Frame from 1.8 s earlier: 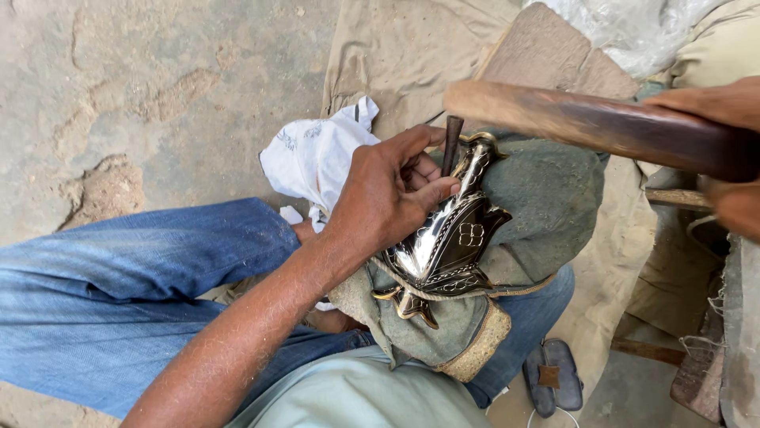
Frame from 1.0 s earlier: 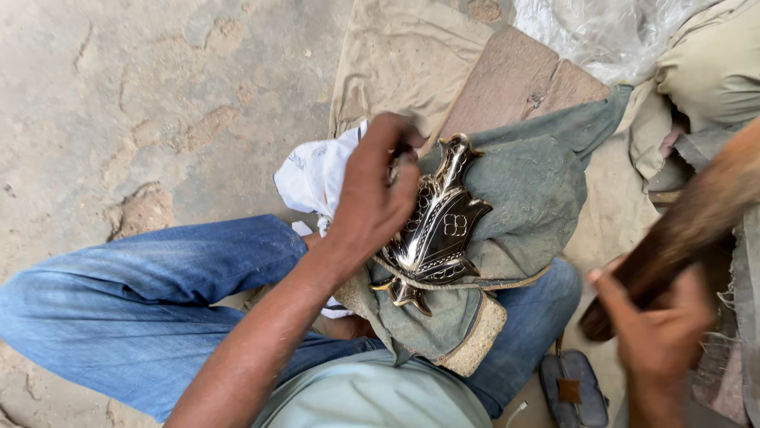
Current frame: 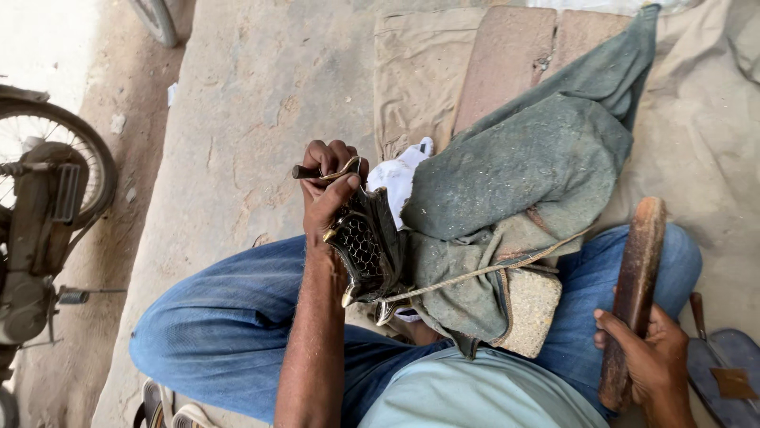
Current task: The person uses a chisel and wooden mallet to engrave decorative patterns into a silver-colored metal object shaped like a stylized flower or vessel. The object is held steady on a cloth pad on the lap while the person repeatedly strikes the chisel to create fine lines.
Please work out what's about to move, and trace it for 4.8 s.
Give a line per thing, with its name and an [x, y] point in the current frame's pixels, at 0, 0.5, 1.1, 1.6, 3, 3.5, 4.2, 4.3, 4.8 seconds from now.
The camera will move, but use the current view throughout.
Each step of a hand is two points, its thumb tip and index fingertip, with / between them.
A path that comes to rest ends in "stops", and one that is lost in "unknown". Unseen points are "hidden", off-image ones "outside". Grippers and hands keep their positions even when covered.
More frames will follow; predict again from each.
wooden mallet stick: [632, 303] [624, 314] [611, 319] [595, 314] [607, 295] [663, 234] [548, 46] [517, 110] [552, 134]
small dark metal chisel: [318, 175] [453, 158] hidden hidden [368, 181] [387, 183] [377, 186] [369, 179] [378, 184]
engraved metal vase: [362, 244] [461, 245] [430, 220] stops
left hand: [356, 178]/[328, 172] [482, 150]/[476, 141] [405, 259]/[405, 262] [415, 255]/[417, 251] [378, 199]/[376, 177] [389, 204]/[388, 160] [379, 212]/[373, 167] [374, 210]/[361, 167] [382, 212]/[372, 173]
right hand: [605, 313]/[619, 294] [592, 321]/[603, 315] [584, 324]/[594, 309] [564, 320]/[577, 301] [578, 304]/[592, 286] [578, 307]/[595, 268] [558, 169]/[548, 137] [561, 158]/[536, 134] [616, 164]/[587, 130]

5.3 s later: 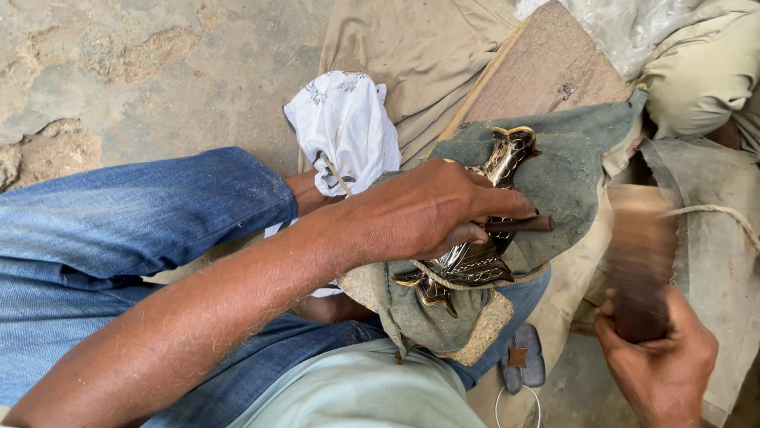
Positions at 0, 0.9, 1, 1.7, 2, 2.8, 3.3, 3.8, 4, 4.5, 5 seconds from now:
wooden mallet stick: [641, 264] [689, 305] [694, 304] [715, 134] [638, 160] [614, 273] [634, 345] [701, 345] [682, 259] [648, 232] [653, 193]
small dark metal chisel: [513, 225] [507, 205] [507, 196] [489, 180] [478, 172] [511, 220] [497, 257] [508, 193] [514, 203] [500, 194] [475, 179]
left hand: [486, 242]/[533, 205] [493, 230]/[531, 185] [489, 226]/[529, 180] [476, 209]/[496, 159] [470, 207]/[478, 155] [487, 237]/[534, 203] [475, 256]/[526, 251] [487, 223]/[532, 180] [489, 226]/[539, 188] [485, 218]/[518, 170] [469, 207]/[482, 149]
right hand: [604, 310]/[623, 298] [585, 317]/[605, 317] [593, 322]/[631, 305] [645, 257]/[663, 226] [658, 232]/[663, 201] [601, 334]/[631, 305] [586, 345]/[616, 343] [612, 350]/[648, 325] [607, 336]/[653, 291] [648, 293]/[665, 256] [654, 258]/[673, 228]

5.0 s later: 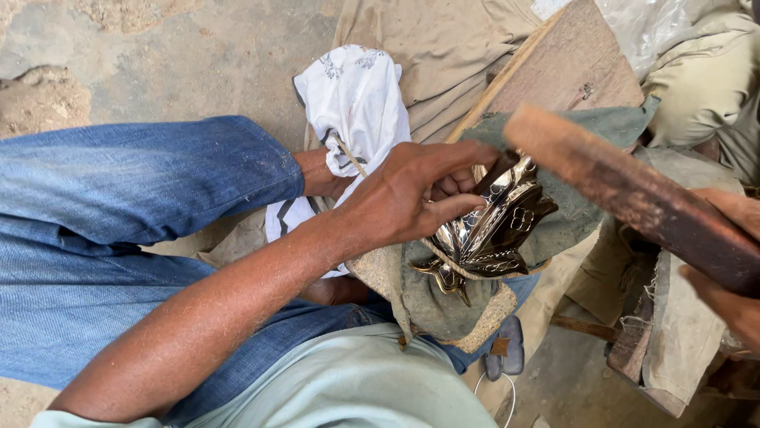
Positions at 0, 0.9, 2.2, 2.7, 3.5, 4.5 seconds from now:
wooden mallet stick: [641, 199] [584, 190] [639, 310] [615, 313] [587, 318] [599, 324]
small dark metal chisel: [492, 176] [471, 176] [529, 213] [531, 224] [534, 224] [525, 238]
engraved metal vase: [489, 216] [490, 211] [509, 195] stops
left hand: [484, 203]/[501, 146] [455, 209]/[480, 153] [503, 230]/[563, 201] [504, 237]/[559, 217] [504, 241]/[566, 216] [506, 230]/[552, 232]
right hand: [640, 259]/[657, 231] [520, 236]/[539, 226] [563, 341]/[587, 324] [547, 339]/[572, 333] [520, 341]/[546, 323] [525, 332]/[554, 326]

